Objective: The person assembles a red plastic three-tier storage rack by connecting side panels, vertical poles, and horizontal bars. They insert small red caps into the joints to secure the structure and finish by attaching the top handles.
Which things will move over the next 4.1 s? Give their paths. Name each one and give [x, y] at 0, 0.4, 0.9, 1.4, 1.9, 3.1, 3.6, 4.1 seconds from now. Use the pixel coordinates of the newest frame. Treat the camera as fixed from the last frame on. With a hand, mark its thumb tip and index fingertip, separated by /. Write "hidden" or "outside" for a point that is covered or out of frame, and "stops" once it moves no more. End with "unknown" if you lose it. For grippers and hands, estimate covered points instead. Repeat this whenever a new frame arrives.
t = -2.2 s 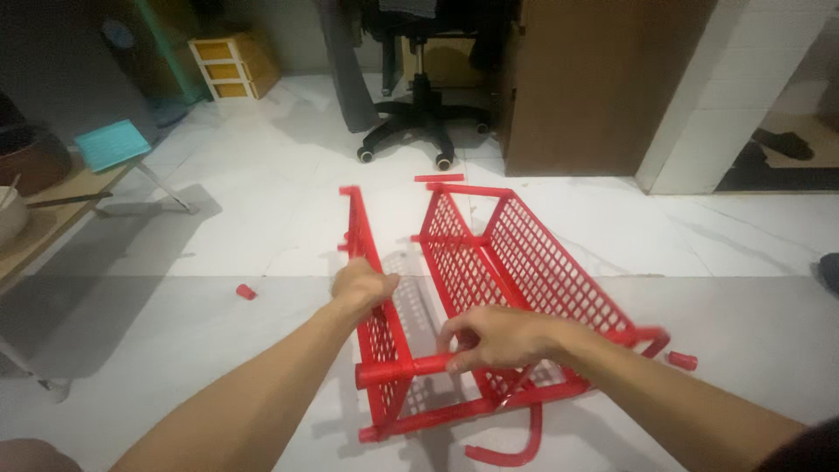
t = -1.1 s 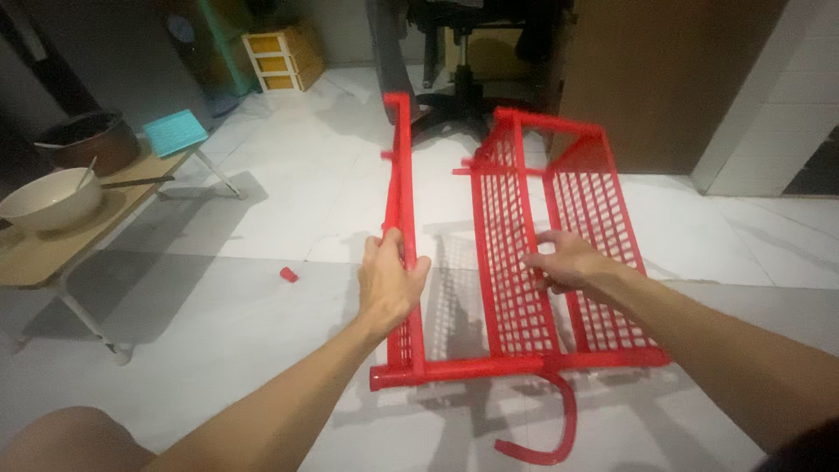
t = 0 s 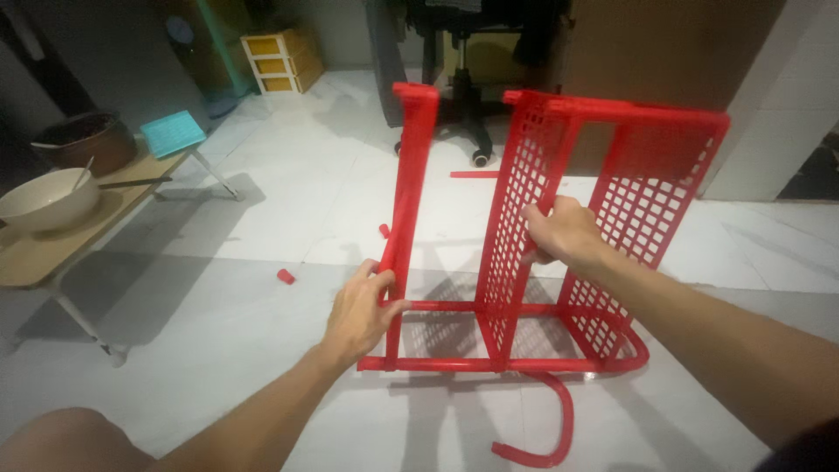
straight red plastic tube: [395, 240] [364, 236] [297, 165] [364, 137] [441, 182] [446, 187] [450, 194] [443, 199]
left hand: [406, 305]/[392, 294] [353, 284]/[362, 274] [322, 208]/[299, 192] [429, 144]/[420, 154] [479, 174]/[485, 180] [479, 172]/[496, 184] [483, 185]/[497, 194] [492, 190]/[499, 201]
right hand: [529, 210]/[534, 225] [519, 233]/[528, 237] [518, 242]/[525, 245] [514, 245]/[523, 263] [520, 234]/[524, 245] [554, 170]/[568, 170] [540, 203]/[539, 167] [528, 212]/[529, 182]

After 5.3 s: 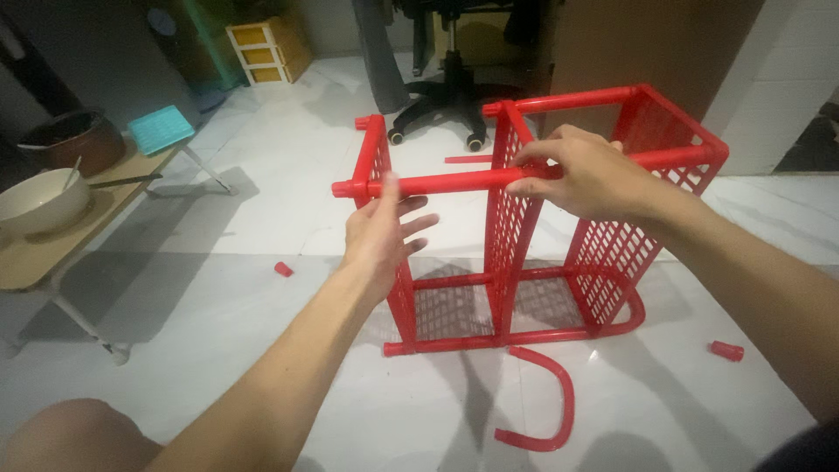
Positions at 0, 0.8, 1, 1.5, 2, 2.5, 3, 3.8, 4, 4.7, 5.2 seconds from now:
red plastic three-tier rack: [518, 226] [518, 225] [519, 225] [518, 225] [518, 224] [519, 223] [519, 223] [507, 222] [491, 228] [437, 235] [430, 232]
straight red plastic tube: [435, 184] [440, 182] [441, 183] [443, 186] [443, 183] [446, 181] [447, 182] [424, 177] [406, 189] [323, 202] [322, 201]
left hand: [389, 170]/[415, 190] [390, 195]/[358, 165] [390, 195]/[362, 161] [397, 197]/[370, 160] [403, 196]/[366, 170] [408, 195]/[369, 166] [411, 196]/[375, 166] [469, 287]/[462, 264] [513, 258]/[505, 228] [480, 208]/[445, 188] [510, 227]/[484, 180]
right hand: [512, 196]/[520, 169] [513, 192]/[523, 169] [515, 190]/[524, 169] [519, 182]/[525, 177] [516, 195]/[521, 171] [517, 193]/[517, 169] [518, 193]/[521, 172] [502, 188]/[503, 161] [486, 186]/[479, 162] [642, 181]/[629, 180] [561, 419]/[558, 416]

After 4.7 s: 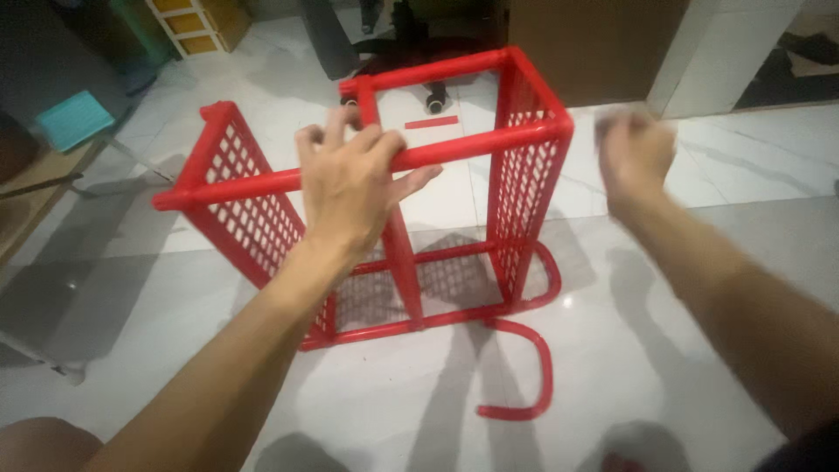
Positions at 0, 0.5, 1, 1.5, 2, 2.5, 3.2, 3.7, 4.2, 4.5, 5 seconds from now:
red plastic three-tier rack: [393, 210] [383, 209] [361, 204] [342, 221] [332, 228] [329, 228] [330, 231] [327, 236] stops
straight red plastic tube: [256, 186] [251, 186] [233, 187] [203, 190] [185, 190] [184, 191] [183, 197] [177, 205] [173, 204] stops
red U-shaped handle: [545, 371] [545, 371] [559, 364] [594, 273] [628, 138] [622, 118] [612, 124] [605, 112] [605, 121] [603, 115] [596, 122]
left hand: [438, 176]/[397, 156] [472, 194]/[437, 144] [526, 162]/[506, 136] [519, 191]/[439, 199] [494, 187]/[444, 194] [495, 196]/[459, 185] [512, 213]/[454, 193] [515, 207]/[458, 199] [514, 206]/[452, 205] [516, 212]/[454, 217] [510, 204]/[447, 202]
right hand: [615, 127]/[602, 127] [547, 376]/[544, 372] [547, 357]/[556, 349] [571, 244]/[582, 261] [596, 94]/[578, 119] [604, 70]/[578, 96] [598, 78]/[580, 80] [595, 90]/[589, 105] [589, 77]/[581, 78] [591, 72]/[586, 72] [579, 78]/[570, 87]

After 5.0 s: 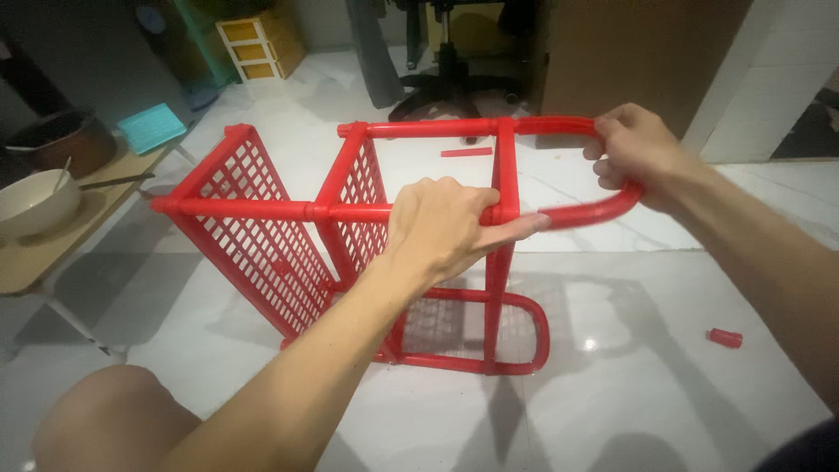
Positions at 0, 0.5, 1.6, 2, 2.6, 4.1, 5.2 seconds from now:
red U-shaped handle: [625, 160] [629, 157] [628, 164] [637, 145] [624, 167] [623, 158] [616, 169]

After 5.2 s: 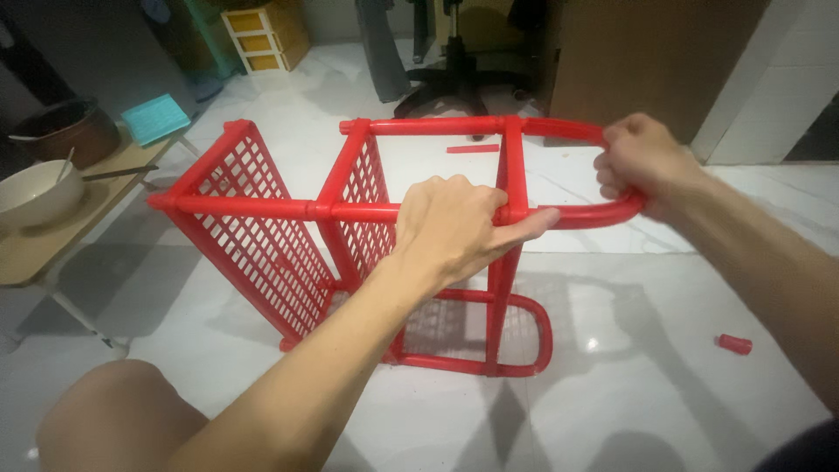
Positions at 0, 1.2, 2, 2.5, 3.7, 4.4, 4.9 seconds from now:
left hand: [552, 220]/[483, 237] [550, 231]/[476, 241] [550, 239]/[475, 242] [550, 238]/[473, 239] [554, 238]/[474, 245] [553, 241]/[476, 244] [549, 235]/[477, 240]

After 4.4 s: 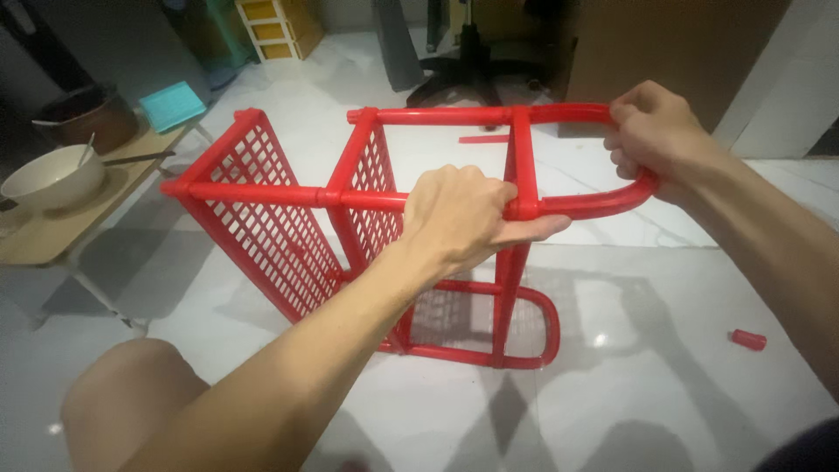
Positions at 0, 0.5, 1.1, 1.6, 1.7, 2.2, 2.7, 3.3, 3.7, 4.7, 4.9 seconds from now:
red plastic three-tier rack: [378, 232] [377, 232] [380, 227] [402, 228] [399, 226] [442, 222] [509, 217] [504, 208] [508, 206] [526, 167] [529, 165]
straight red plastic tube: [254, 193] [253, 190] [262, 183] [263, 196] [258, 196] [352, 184] [427, 174] [428, 162] [457, 160] hidden hidden
red U-shaped handle: [637, 149] [632, 153] [625, 149] [651, 134] [646, 133] [704, 108] [759, 89] [736, 93] [732, 88] hidden hidden
small red cap: [747, 340] [747, 340] [747, 340] [747, 340] [747, 340] [747, 340] [747, 340] [747, 340] [747, 340] [648, 361] hidden
left hand: [562, 230]/[484, 233] [558, 224]/[484, 229] [536, 214]/[488, 206] [434, 203]/[400, 144] [420, 197]/[379, 133] [377, 195]/[337, 195] [465, 178]/[451, 153] [358, 169]/[364, 168] [402, 175]/[390, 185] [538, 163]/[535, 139] [538, 161]/[531, 142]
right hand: [625, 111]/[613, 114] [621, 121]/[608, 121] [621, 116]/[621, 119] [631, 96]/[623, 112] [630, 96]/[623, 110] [673, 73]/[680, 85] [474, 132]/[471, 130] [449, 164]/[473, 154] [585, 119]/[597, 112] [645, 389]/[632, 365] [643, 395]/[640, 370]

